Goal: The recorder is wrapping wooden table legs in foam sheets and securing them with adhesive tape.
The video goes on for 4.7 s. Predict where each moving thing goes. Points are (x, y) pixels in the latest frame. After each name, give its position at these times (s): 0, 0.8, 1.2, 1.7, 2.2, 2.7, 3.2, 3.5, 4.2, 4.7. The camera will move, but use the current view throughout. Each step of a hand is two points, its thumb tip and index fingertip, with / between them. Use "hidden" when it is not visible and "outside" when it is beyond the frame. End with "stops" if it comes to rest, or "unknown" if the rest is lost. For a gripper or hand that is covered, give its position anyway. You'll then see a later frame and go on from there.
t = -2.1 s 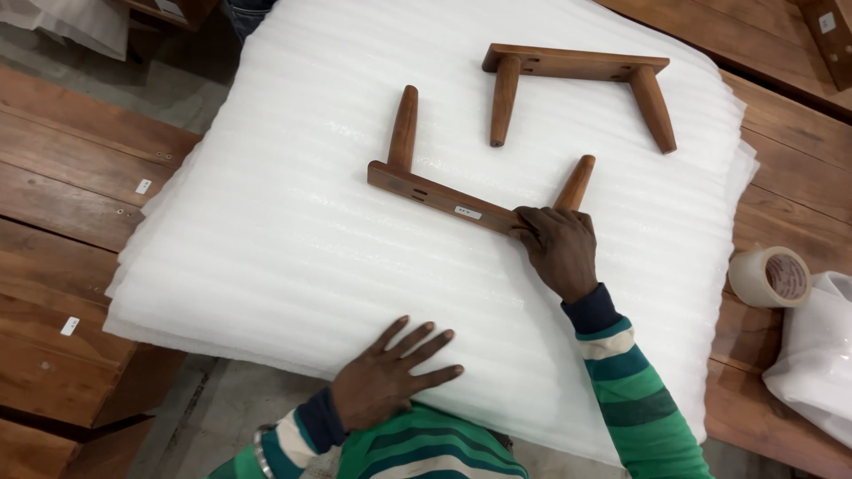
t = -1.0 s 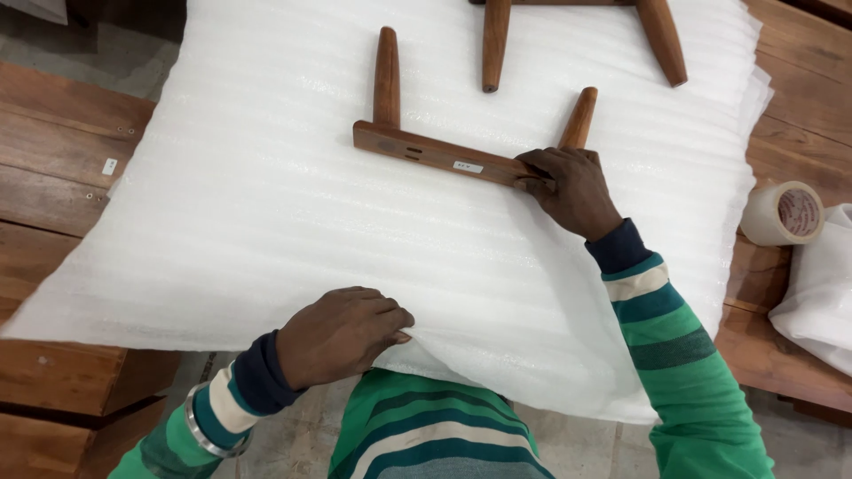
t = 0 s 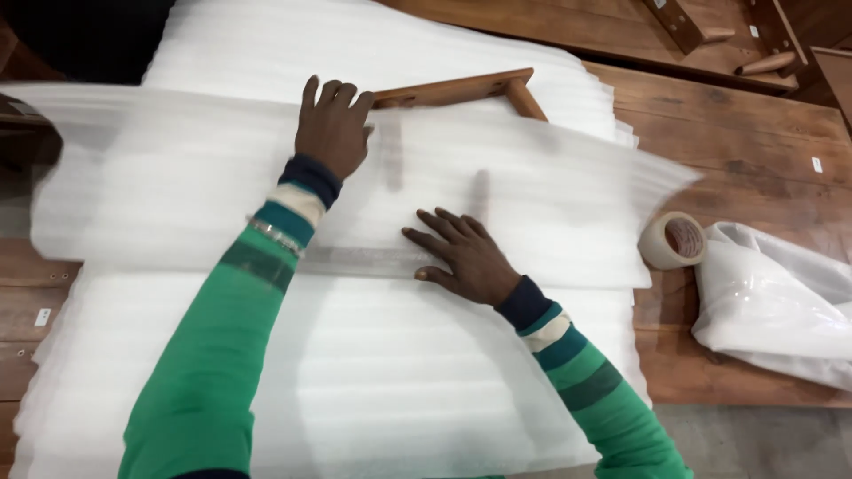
wooden two-leg assembly: (446, 92) (438, 79) (440, 52) (376, 143) (378, 138) (389, 145) (393, 149) (398, 149) (400, 138) (400, 138)
white foam sheet: (386, 193) (385, 201) (385, 201) (385, 201) (385, 201) (385, 201) (376, 198) (381, 185) (423, 131) (397, 192)
left hand: (372, 123)/(368, 100) (354, 229)/(323, 192) (347, 227)/(313, 187) (277, 185)/(282, 169) (290, 182)/(282, 159) (291, 184)/(284, 165) (291, 181)/(287, 164) (305, 184)/(293, 160) (389, 112)/(420, 54) (404, 296)/(392, 300)
right hand: (416, 277)/(406, 230) (475, 85)/(479, 66) (487, 76)/(493, 49) (411, 151)/(422, 134) (469, 187)/(483, 149) (471, 201)/(489, 168) (591, 105)/(621, 100) (617, 89)/(615, 82) (664, 257)/(665, 245) unknown

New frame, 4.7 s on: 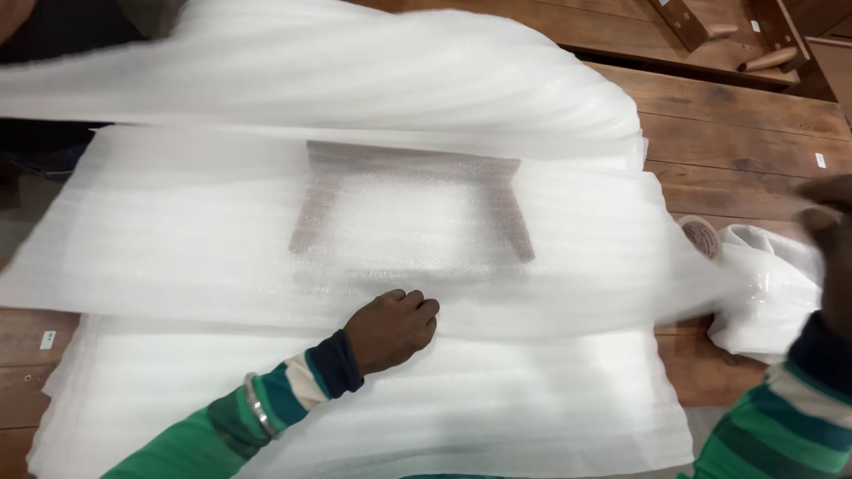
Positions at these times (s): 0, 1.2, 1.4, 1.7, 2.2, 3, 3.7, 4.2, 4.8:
white foam sheet: (399, 206) (394, 200) (397, 193) (398, 197) (409, 207) (403, 232) (417, 222) (418, 210) (432, 215)
left hand: (418, 322)/(406, 328) (425, 283)/(421, 276) (421, 283)/(420, 279) (414, 297)/(413, 282) (401, 296)/(415, 290) (296, 327)/(265, 309) (296, 301)/(267, 283) (321, 336)/(308, 324) (355, 360)/(344, 342)

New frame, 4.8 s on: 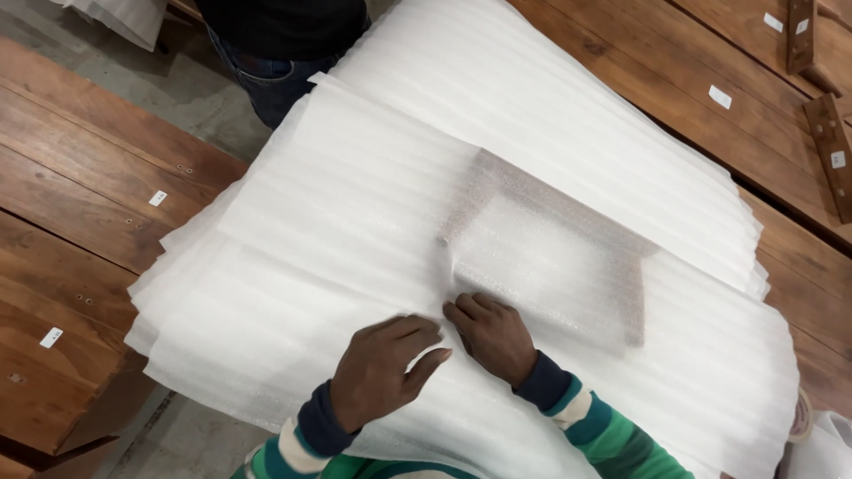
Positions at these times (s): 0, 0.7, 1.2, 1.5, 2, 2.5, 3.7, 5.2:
white foam sheet: (532, 259) (529, 246) (531, 241) (521, 236) (521, 241) (528, 244) (514, 272) (573, 267)
left hand: (441, 350)/(435, 330) (471, 316)/(451, 279) (463, 259)/(444, 267) (470, 255)/(439, 264) (464, 263)/(435, 268) (465, 259)/(435, 265) (370, 237)/(349, 234) (380, 198)/(363, 198)
right hand: (457, 324)/(451, 309) (493, 294)/(502, 267) (491, 297)/(501, 260) (470, 349)/(502, 298) (609, 353)/(571, 337) (521, 332)/(542, 305) (455, 259)/(469, 211) (399, 235)/(392, 191)

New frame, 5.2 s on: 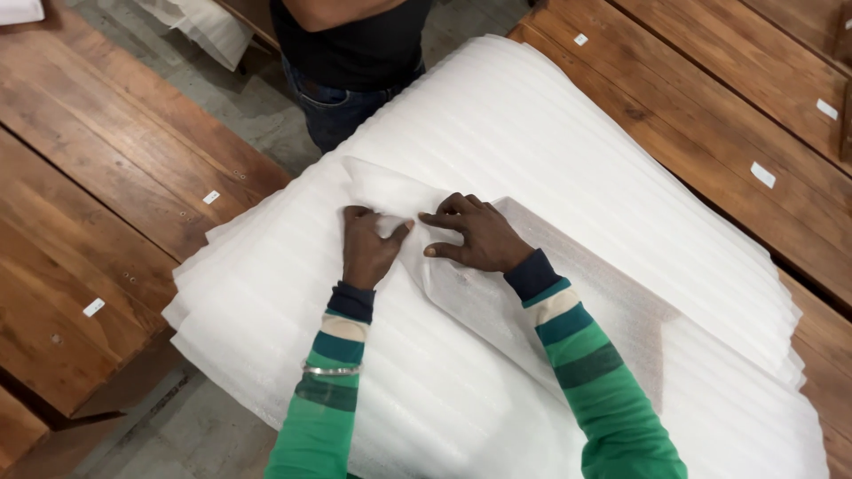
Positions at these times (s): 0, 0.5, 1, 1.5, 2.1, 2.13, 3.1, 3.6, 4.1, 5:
white foam sheet: (586, 306) (609, 328) (575, 303) (566, 312) (594, 342) (595, 344) (593, 329) (610, 337) (598, 336) (617, 333)
roll of clear tape: hidden hidden outside outside (516, 228) (516, 229) (547, 254) (538, 258) (589, 305) (580, 293)
left hand: (412, 223)/(396, 221) (507, 238)/(530, 196) (517, 297)/(500, 257) (519, 306)/(498, 272) (533, 329)/(513, 289) (528, 330)/(514, 293) (459, 215)/(449, 202) (542, 289)/(521, 214) (536, 285)/(523, 222) (690, 425)/(692, 384)
right hand: (424, 257)/(423, 217) (513, 248)/(515, 229) outside outside (542, 246)/(528, 217) (542, 243)/(529, 214) (548, 233)/(565, 227) (549, 259)/(549, 239) (613, 379)/(629, 331) (671, 408)/(671, 393)

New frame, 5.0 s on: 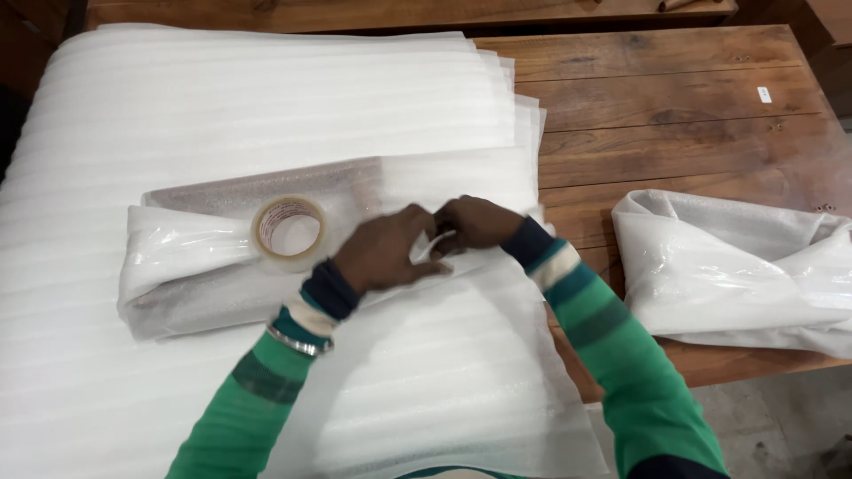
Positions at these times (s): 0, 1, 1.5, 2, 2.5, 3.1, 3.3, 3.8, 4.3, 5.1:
white foam sheet: (339, 239) (304, 255) (259, 258) (207, 264) (214, 273) (242, 253) (251, 253) (260, 255) (215, 249) (215, 249)
roll of clear tape: (289, 232) (289, 232) (289, 232) (265, 238) (242, 221) (441, 211) (450, 216) (453, 228) (476, 226) (474, 232)
left hand: (441, 263)/(431, 224) (420, 262)/(415, 260) (407, 273)/(400, 255) (397, 287)/(362, 246) (349, 268)/(334, 248) (380, 287)/(320, 250) (382, 287)/(321, 251) (384, 256)/(358, 243) (436, 218)/(427, 207) (433, 212)/(431, 210)
right hand: (437, 254)/(434, 240) (442, 253)/(439, 239) (381, 208)/(382, 188) (248, 237)/(259, 206) (221, 214)/(187, 188) (419, 227)/(405, 226) (425, 225)/(423, 227) (417, 238)/(420, 229) (441, 234)/(455, 214) (436, 224)/(437, 223)

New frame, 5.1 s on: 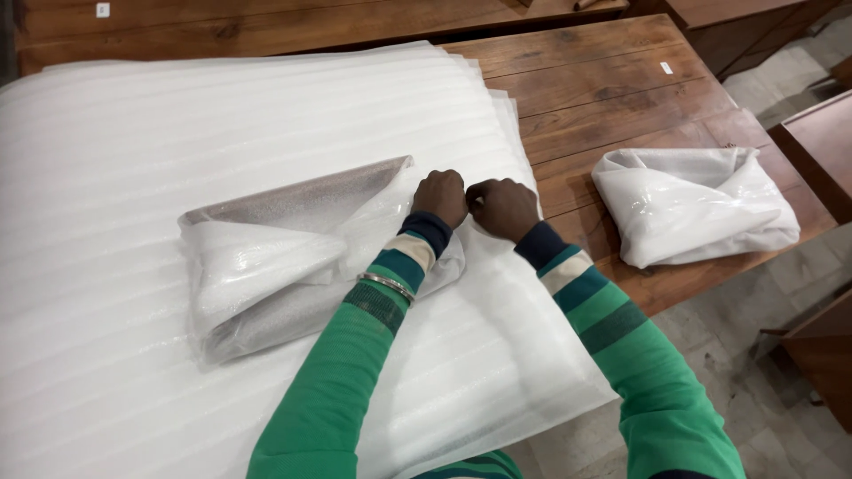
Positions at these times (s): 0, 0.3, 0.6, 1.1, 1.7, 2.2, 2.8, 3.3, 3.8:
white foam sheet: (317, 255) (317, 255) (317, 255) (317, 255) (297, 265) (290, 274) (351, 225) (569, 98) (607, 101)
roll of clear tape: (506, 206) (501, 207) (555, 205) (577, 282) (530, 262) (502, 235) stops
left hand: (461, 198)/(458, 197) (460, 199)/(459, 199) (446, 188)/(445, 187) (468, 215)/(421, 226) (313, 309)/(247, 261) (158, 287)/(156, 295) (228, 253)/(199, 231) (504, 87)/(480, 92) (555, 122)/(535, 114)
right hand: (472, 206)/(470, 206) (473, 206)/(470, 206) (512, 225)/(507, 219) (562, 278)/(561, 270) (499, 269)/(500, 263) (462, 249)/(479, 201) (438, 185)/(456, 147) (651, 61)/(635, 62) (609, 56)/(619, 44)

